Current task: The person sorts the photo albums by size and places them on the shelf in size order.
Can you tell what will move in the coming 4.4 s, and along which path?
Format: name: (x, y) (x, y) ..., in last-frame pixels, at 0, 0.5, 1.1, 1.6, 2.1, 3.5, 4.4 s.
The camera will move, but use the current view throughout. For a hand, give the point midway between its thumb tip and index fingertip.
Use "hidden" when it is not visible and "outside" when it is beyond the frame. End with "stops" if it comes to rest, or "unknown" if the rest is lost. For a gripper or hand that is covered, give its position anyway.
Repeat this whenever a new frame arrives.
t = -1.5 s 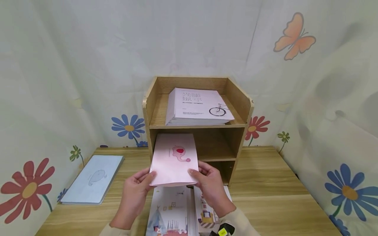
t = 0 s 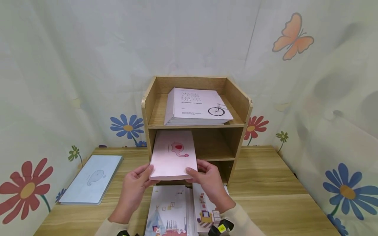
pink elephant photo album stack: (174, 153) (174, 153) (174, 153) (174, 148) (174, 145) (175, 141) (174, 141)
left hand: (151, 163) (154, 170) (154, 171) (154, 168) (153, 165) (153, 161) (152, 161)

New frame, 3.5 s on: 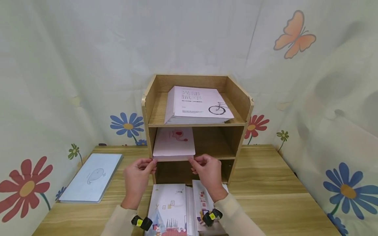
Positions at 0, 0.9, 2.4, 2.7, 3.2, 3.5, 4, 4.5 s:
left hand: (153, 160) (152, 160) (132, 171) (122, 175) (105, 179) (97, 181) (83, 184) (74, 187)
right hand: (187, 160) (185, 160) (156, 178) (151, 181) (139, 184) (132, 185) (122, 187) (114, 188)

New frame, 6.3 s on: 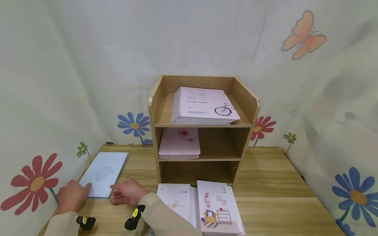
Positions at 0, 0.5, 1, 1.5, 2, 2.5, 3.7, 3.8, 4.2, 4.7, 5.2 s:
blue whale photo album stack: (103, 174) (103, 173) (104, 173) (104, 173) (104, 173) (105, 173) (107, 173) (107, 173) (110, 173) (109, 170) (110, 168)
left hand: (81, 185) (81, 185) (81, 186) (79, 187) (78, 186) (85, 187) (86, 183) (86, 183) (90, 180) stops
right hand: (110, 186) (108, 184) (109, 183) (110, 181) (110, 180) (113, 181) (119, 178) (119, 178) (122, 177) (124, 174) (125, 173)

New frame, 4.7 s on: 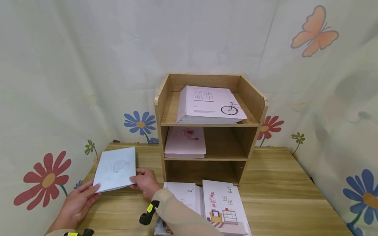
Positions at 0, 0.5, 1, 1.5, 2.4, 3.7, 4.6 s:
blue whale photo album stack: (116, 168) (116, 166) (117, 166) (118, 167) (121, 170) (129, 174) (132, 177)
left hand: (98, 180) (98, 179) (99, 178) (100, 180) (100, 183) (105, 187) (107, 193)
right hand: (130, 172) (131, 171) (131, 171) (133, 172) (136, 175) (147, 180) (153, 184)

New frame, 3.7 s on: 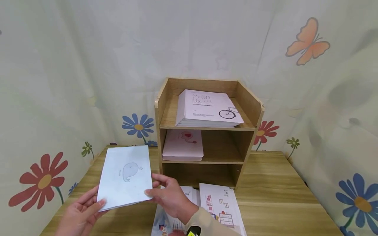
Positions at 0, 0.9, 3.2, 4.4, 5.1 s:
blue whale photo album stack: (126, 176) (130, 179) (143, 191) (171, 186) (188, 182)
left hand: (102, 189) (104, 195) (111, 211) (142, 206) (160, 201)
right hand: (144, 182) (151, 186) (165, 204) (193, 201) (208, 197)

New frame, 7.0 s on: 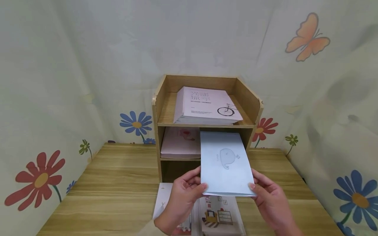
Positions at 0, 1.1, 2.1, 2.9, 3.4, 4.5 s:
blue whale photo album stack: (225, 161) (225, 159) (224, 157) (224, 155) (222, 149) (221, 143)
left hand: (201, 174) (205, 171) (204, 169) (204, 171) (204, 167) (204, 163)
right hand: (243, 174) (242, 171) (241, 170) (239, 175) (239, 170) (237, 163)

